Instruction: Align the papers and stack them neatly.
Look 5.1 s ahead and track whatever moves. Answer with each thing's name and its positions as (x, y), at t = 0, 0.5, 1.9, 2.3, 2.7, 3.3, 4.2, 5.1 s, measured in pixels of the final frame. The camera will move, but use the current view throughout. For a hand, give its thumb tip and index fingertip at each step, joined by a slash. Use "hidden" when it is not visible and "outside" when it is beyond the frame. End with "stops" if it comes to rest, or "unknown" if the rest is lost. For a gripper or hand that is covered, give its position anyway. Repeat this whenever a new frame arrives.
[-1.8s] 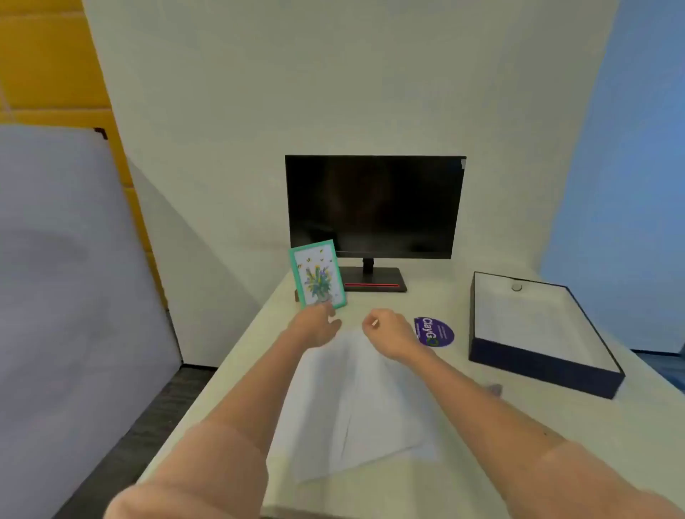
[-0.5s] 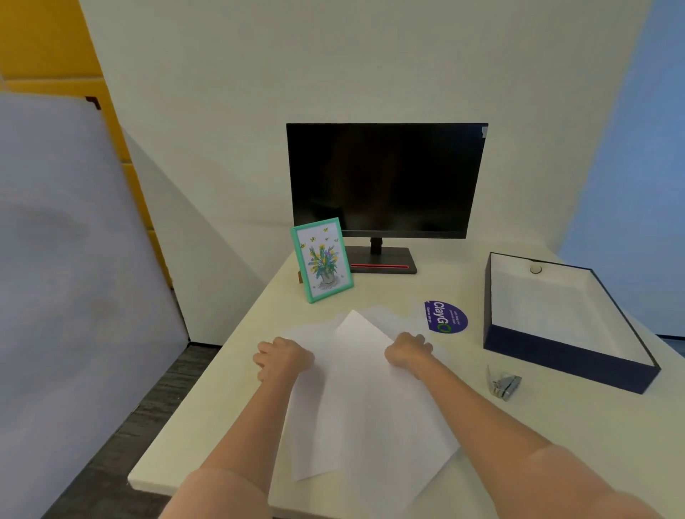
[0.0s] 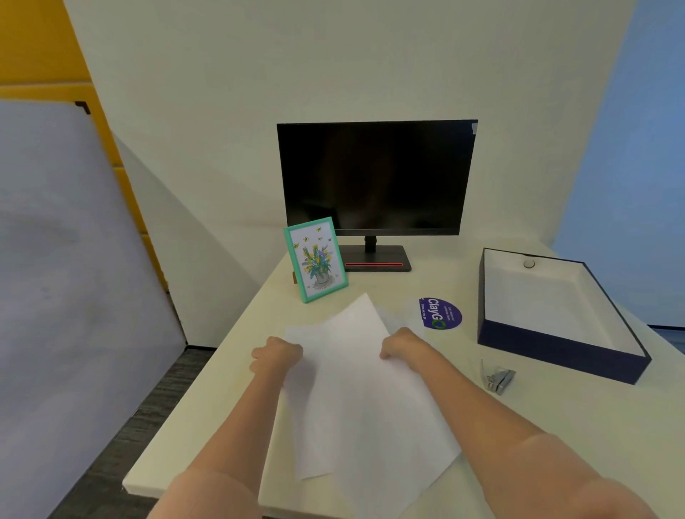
stack of white paper sheets: (362, 391) (363, 384) (371, 381) (371, 385) (367, 385) (382, 318) (373, 346) (367, 329)
left hand: (292, 352)/(276, 353) (312, 337)/(299, 332) (320, 365)/(316, 361) (329, 363)/(315, 356) (325, 358)/(302, 352) (320, 282)/(319, 286) (328, 271)/(265, 215) (343, 244)/(349, 243)
right hand: (384, 357)/(393, 350) (422, 376)/(415, 372) (422, 363)/(423, 367) (411, 367)/(415, 368) (413, 369)/(414, 363) (431, 315)/(428, 292) (431, 263)/(470, 203) (437, 267)/(439, 239)

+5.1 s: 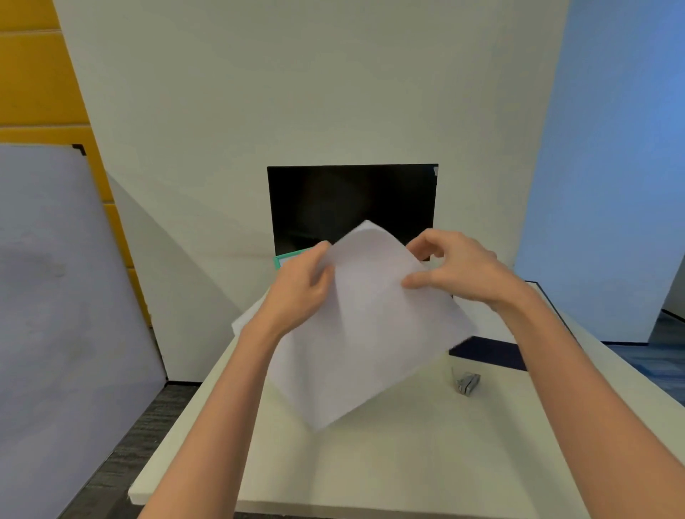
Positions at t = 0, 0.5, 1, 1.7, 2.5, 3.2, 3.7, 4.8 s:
stack of white paper sheets: (351, 326) (371, 363) (372, 370) (364, 367) (364, 352) (361, 354) (357, 352) (353, 350)
left hand: (330, 264)/(335, 264) (309, 317)/(292, 311) (297, 328)/(298, 295) (295, 345)/(296, 336) (319, 288)/(300, 255) (303, 280)/(295, 264) (285, 268)/(289, 274) (288, 268)/(285, 272)
right hand: (403, 280)/(404, 259) (434, 347)/(428, 335) (454, 330)/(446, 297) (459, 329)/(444, 322) (409, 325)/(407, 306) (425, 288)/(417, 267) (425, 284)/(416, 261) (417, 281)/(408, 260)

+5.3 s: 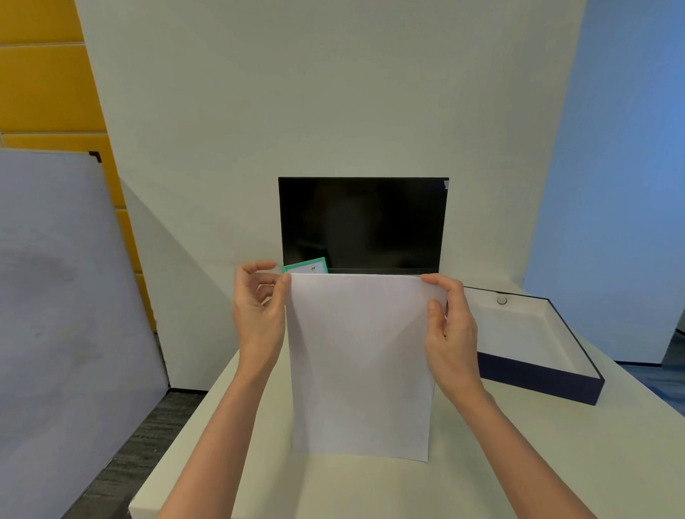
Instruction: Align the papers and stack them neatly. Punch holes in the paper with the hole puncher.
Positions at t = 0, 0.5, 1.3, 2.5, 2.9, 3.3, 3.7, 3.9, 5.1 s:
stack of white paper sheets: (362, 366) (360, 357) (372, 429) (374, 437) (378, 435) (380, 430) (380, 420) stops
small metal hole puncher: (475, 403) (475, 403) (475, 403) (475, 403) (475, 403) (435, 350) (349, 337) (344, 342) (338, 349)
left hand: (285, 273)/(275, 265) (300, 259)/(300, 267) (322, 357)/(325, 364) stops
right hand: (431, 297)/(422, 278) (424, 275)/(413, 246) (411, 379)/(400, 350) (405, 374)/(404, 345) (457, 387)/(482, 366) (424, 337)/(428, 342) (348, 343)/(345, 329) (346, 350)/(337, 338) (337, 354)/(334, 344)

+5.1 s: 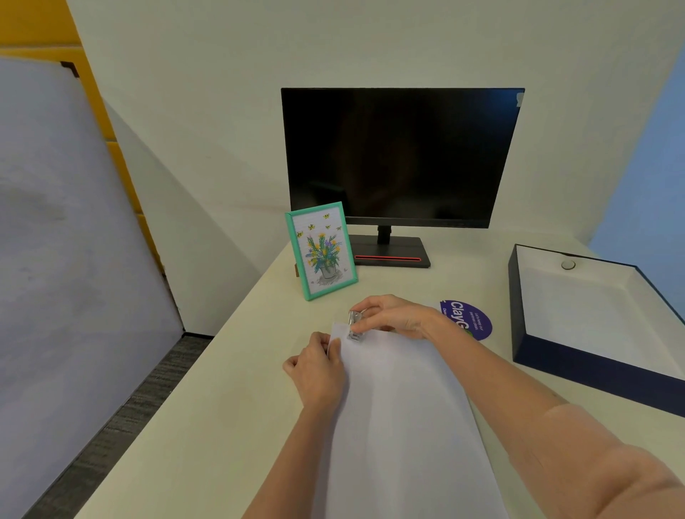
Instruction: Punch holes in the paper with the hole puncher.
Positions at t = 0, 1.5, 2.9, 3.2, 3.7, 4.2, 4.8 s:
small metal hole puncher: (354, 324) (348, 323) (350, 326) (349, 326) (358, 327) (367, 328) (384, 332)
right hand: (352, 330)/(350, 315) (344, 331)/(344, 315) (341, 329)/(346, 317) (340, 328)/(344, 316) (350, 328)/(350, 316) (361, 330)/(361, 320) (375, 324)/(376, 325)

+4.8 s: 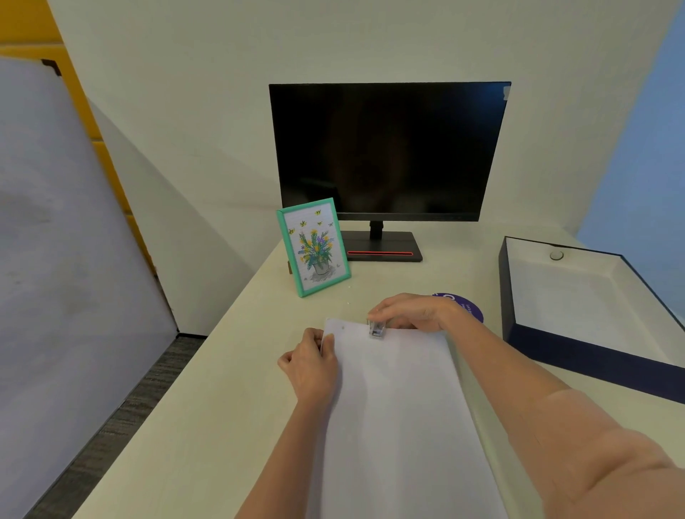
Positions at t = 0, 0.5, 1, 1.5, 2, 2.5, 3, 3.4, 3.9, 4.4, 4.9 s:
small metal hole puncher: (377, 326) (385, 326) (385, 328) (382, 330) (381, 325) (381, 324) (394, 321) (422, 323) stops
left hand: (321, 335)/(323, 342) (321, 334)/(324, 342) (321, 335)/(324, 342) (344, 333)/(328, 335) stops
right hand: (368, 318)/(369, 320) (375, 319)/(378, 317) (371, 320)/(379, 319) (369, 322)/(377, 315) (378, 330)/(375, 315) (374, 328)/(378, 315) (385, 324)/(387, 310) (412, 323)/(414, 315) (416, 328)/(417, 317) stops

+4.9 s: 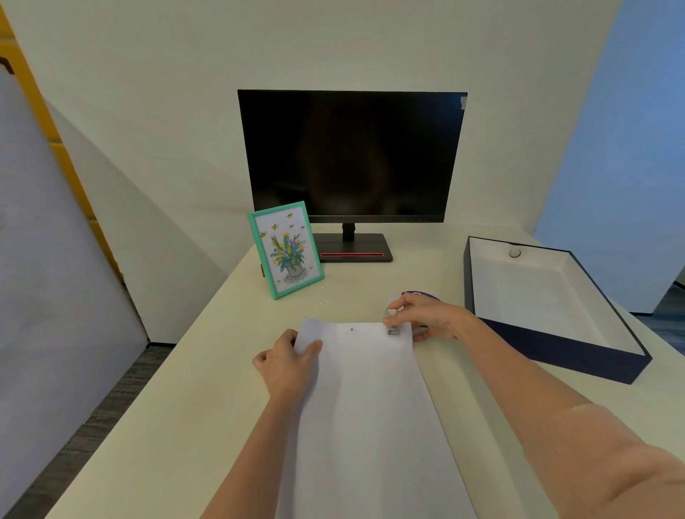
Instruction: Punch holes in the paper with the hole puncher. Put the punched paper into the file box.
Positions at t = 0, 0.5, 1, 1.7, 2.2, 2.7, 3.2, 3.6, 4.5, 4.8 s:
stack of white paper sheets: (364, 413) (364, 412) (359, 408) (365, 327) (357, 334) (375, 324) (390, 346) (387, 387) (371, 344) (394, 265)
small metal hole puncher: (393, 321) (400, 310) (432, 341) (503, 412) stops
left hand: (313, 337)/(301, 350) (313, 337)/(301, 349) (317, 330)/(309, 330) (306, 221)/(286, 213) (301, 290)/(281, 257) (374, 232)/(370, 229) (286, 286)/(258, 255) (283, 324)/(269, 258) (411, 287)/(414, 275) (344, 192)/(343, 166)
right hand: (384, 325)/(388, 313) (389, 309)/(395, 300) (452, 372)/(477, 368) (422, 255)/(426, 231) (440, 275)/(434, 262) (443, 232)/(420, 211) (495, 326)/(487, 307) (497, 329)/(509, 268) (488, 306)/(488, 274) (475, 304)/(467, 272)

